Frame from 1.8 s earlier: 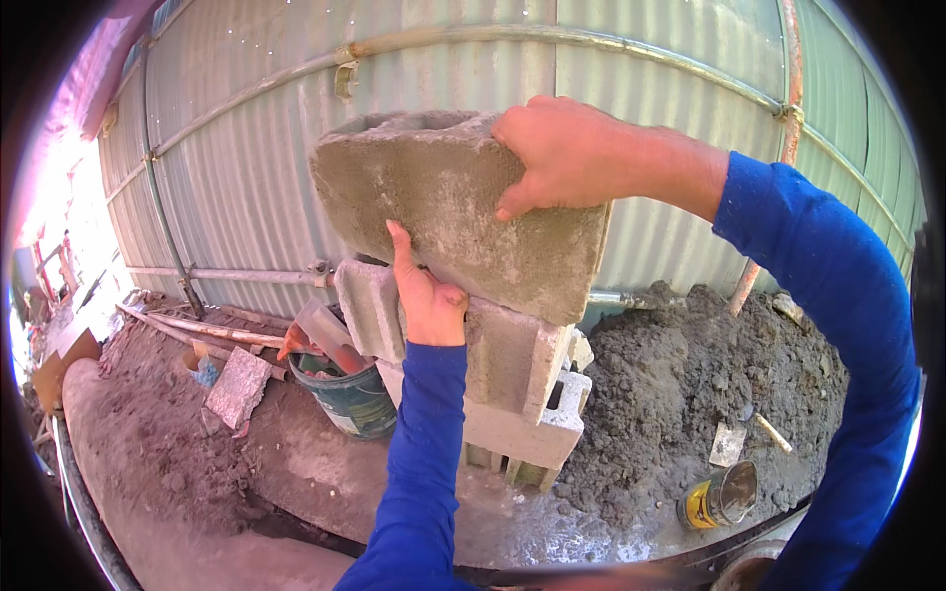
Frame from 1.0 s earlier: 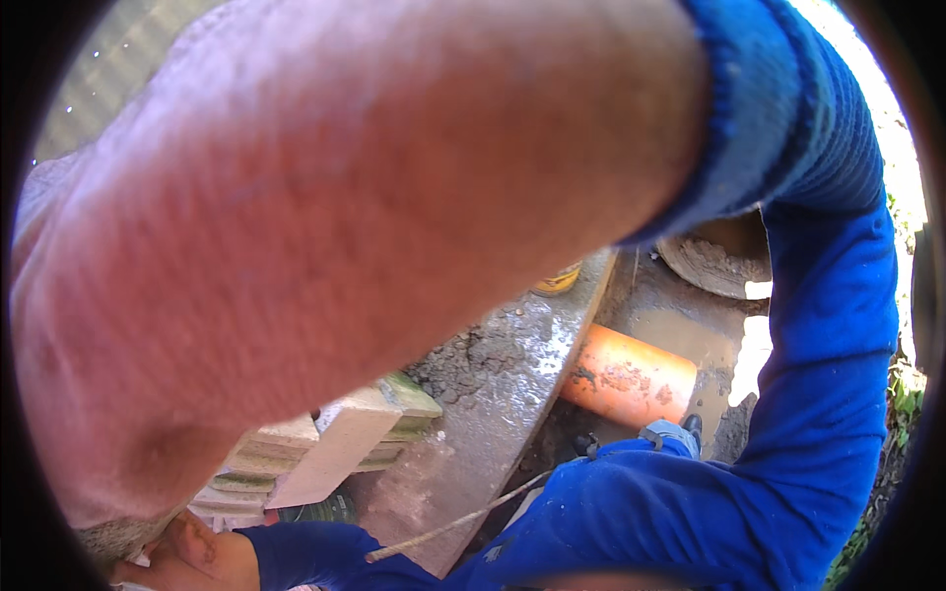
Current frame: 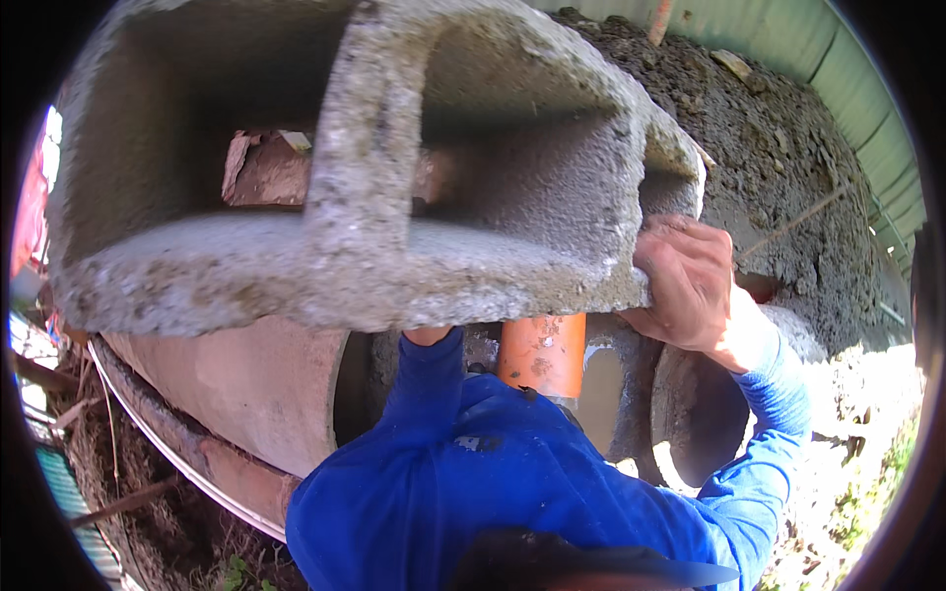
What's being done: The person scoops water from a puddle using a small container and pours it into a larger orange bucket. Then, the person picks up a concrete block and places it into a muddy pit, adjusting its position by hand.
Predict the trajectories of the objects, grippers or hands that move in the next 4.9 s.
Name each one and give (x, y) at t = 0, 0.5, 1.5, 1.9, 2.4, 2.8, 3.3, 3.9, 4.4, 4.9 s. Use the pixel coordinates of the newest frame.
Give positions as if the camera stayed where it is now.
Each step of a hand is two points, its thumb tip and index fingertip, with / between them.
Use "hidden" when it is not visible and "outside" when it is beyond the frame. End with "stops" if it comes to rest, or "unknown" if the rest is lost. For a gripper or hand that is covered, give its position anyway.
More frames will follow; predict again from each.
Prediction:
gray three-hole concrete block: (392, 170) (487, 243) (460, 410) (450, 402) (452, 423) (455, 421) (454, 421) (453, 407) stops
left hand: (298, 230)/(320, 173) (448, 306)/(466, 267) (491, 452)/(504, 411) (470, 415)/(471, 408) (469, 429)/(471, 435) (469, 431)/(470, 442) (461, 450)/(457, 459) (461, 442)/(455, 448) (461, 439)/(451, 450) (546, 455)/(540, 462)
right hand: (607, 288)/(619, 242) (635, 307)/(627, 272) (495, 382)/(484, 380) (473, 395)/(475, 390) (472, 389)/(464, 394) (474, 393)/(470, 396) (467, 390)/(467, 378) (472, 365)/(471, 360) (472, 368)/(470, 360) (496, 344)/(476, 345)

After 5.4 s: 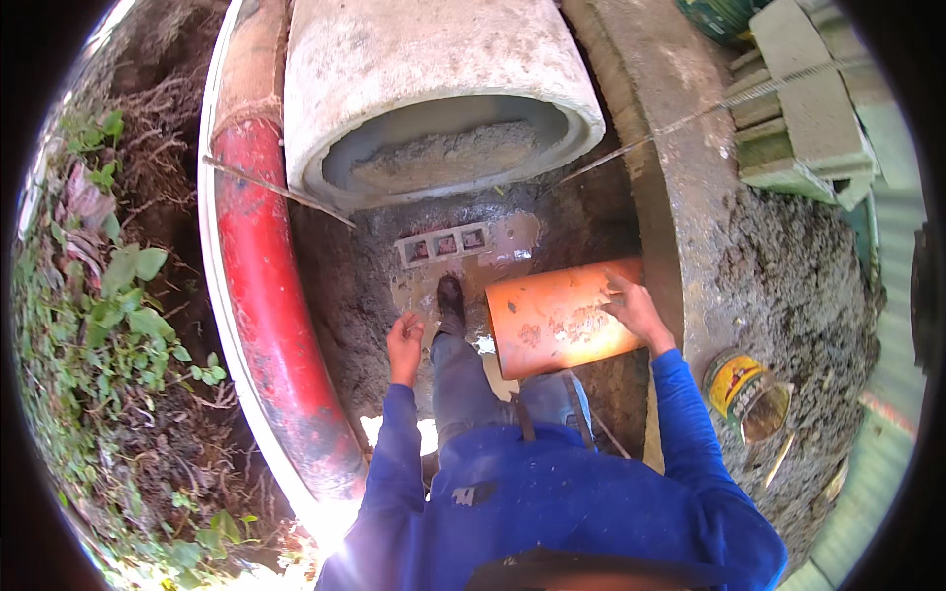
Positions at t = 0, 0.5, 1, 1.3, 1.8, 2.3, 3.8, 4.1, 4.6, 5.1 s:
gray three-hole concrete block: (443, 245) (443, 245) (443, 245) (443, 245) (443, 245) (443, 245) (409, 261) stops
left hand: (420, 325)/(411, 313) (410, 275)/(410, 263) (420, 353)/(411, 340) (416, 367)/(410, 356) (425, 348)/(419, 343) (419, 268)/(399, 272) (433, 307)/(433, 312) (433, 313)/(433, 317) (433, 313)/(434, 319) (435, 315)/(424, 328)
right hand: (605, 307)/(609, 275) (638, 371)/(653, 345) (607, 332)/(607, 308) (582, 297)/(576, 274) (546, 270)/(545, 262) (500, 243)/(508, 244) (419, 220)/(416, 214) (412, 225)/(409, 219) (408, 225)/(402, 218) (473, 246)/(464, 232)

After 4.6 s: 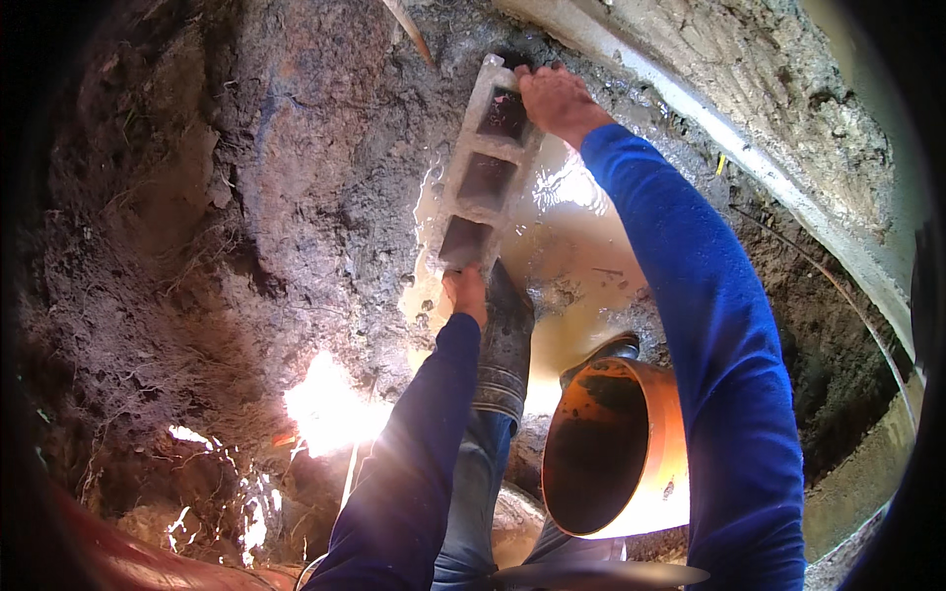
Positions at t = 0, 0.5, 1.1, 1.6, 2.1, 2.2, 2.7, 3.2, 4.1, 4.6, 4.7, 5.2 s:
gray three-hole concrete block: (486, 170) (498, 175) (493, 190) (493, 190) (493, 190) (493, 190) (493, 190) (493, 190) (501, 176) (498, 178) (507, 176) (510, 181)
left hand: (476, 261)/(472, 265) (480, 272)/(448, 271) (468, 504)/(456, 472) outside outside outside outside (457, 423)/(456, 404) (470, 256)/(463, 255) (473, 261)/(464, 260) (481, 257)/(472, 259) (495, 363)/(472, 334)
right hand: (537, 90)/(529, 71) (637, 225)/(635, 183) (759, 464)/(775, 433) (702, 537)/(711, 518) (676, 588)/(688, 563) (681, 588)/(693, 563) (638, 504)/(649, 471) (616, 224)/(615, 199) (552, 100)/(552, 100) (545, 102)/(542, 96) (551, 102)/(555, 87) (585, 384)/(601, 338)

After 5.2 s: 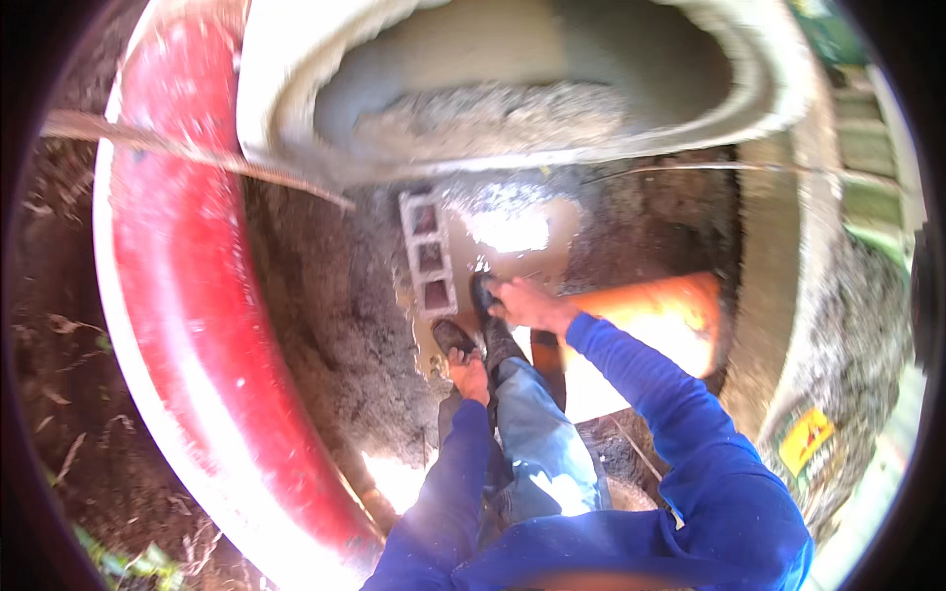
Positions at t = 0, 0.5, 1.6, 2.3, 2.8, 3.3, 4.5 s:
left hand: (475, 354)/(456, 348) (455, 369)/(447, 352) (579, 387)/(552, 359) (658, 403)/(642, 378) (425, 382)/(423, 377) (426, 322)/(414, 321) (427, 323)/(421, 320)
right hand: (496, 313)/(493, 291) (652, 398)/(660, 369) unknown

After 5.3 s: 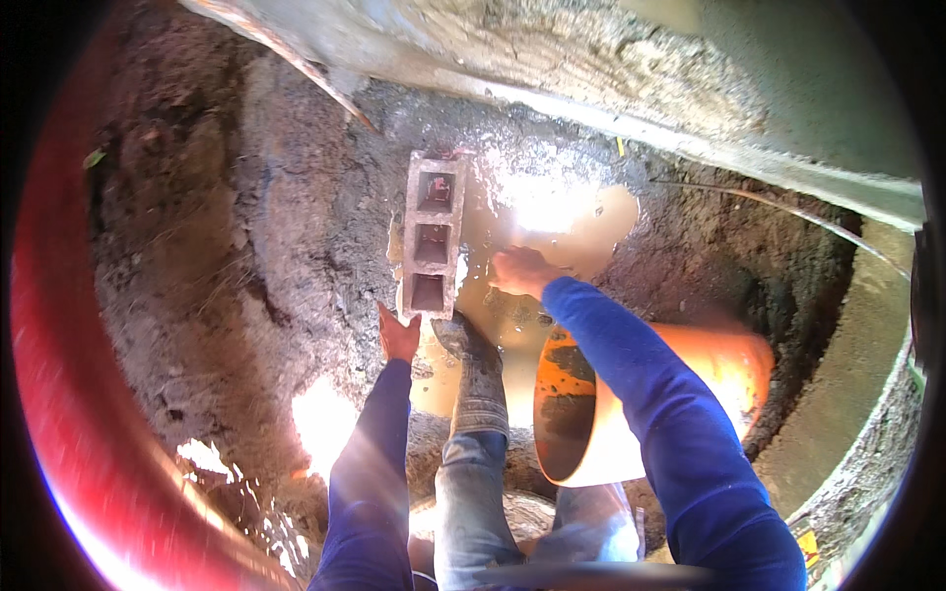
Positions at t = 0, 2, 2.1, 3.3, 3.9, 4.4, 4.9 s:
pale gray three-hole concrete block: hidden hidden hidden hidden hidden outside (450, 437)

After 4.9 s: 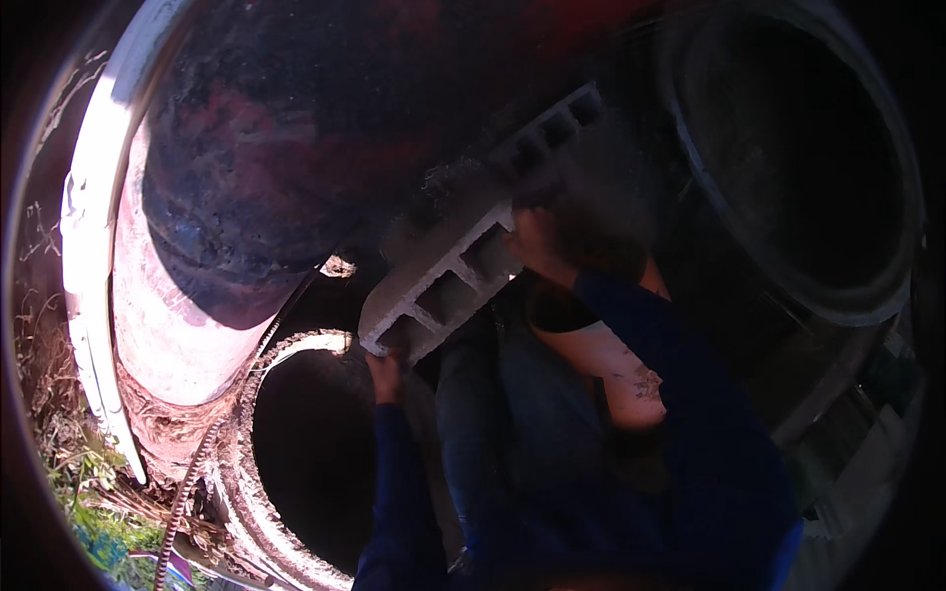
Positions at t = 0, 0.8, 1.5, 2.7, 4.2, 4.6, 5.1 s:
pale gray three-hole concrete block: (440, 278) (448, 246) (453, 236) (449, 236) (442, 246) stops
left hand: (397, 346)/(387, 333) (409, 295)/(398, 290) (419, 285)/(412, 279) (410, 281)/(404, 274) (411, 455)/(398, 438) (400, 454)/(387, 438) (354, 461)/(340, 434)
right hand: (506, 236)/(518, 227) (486, 215)/(488, 208) (491, 211)/(498, 196) (486, 209)/(492, 195) (636, 284)/(632, 268) (584, 296)/(579, 275) (617, 352)/(619, 349)

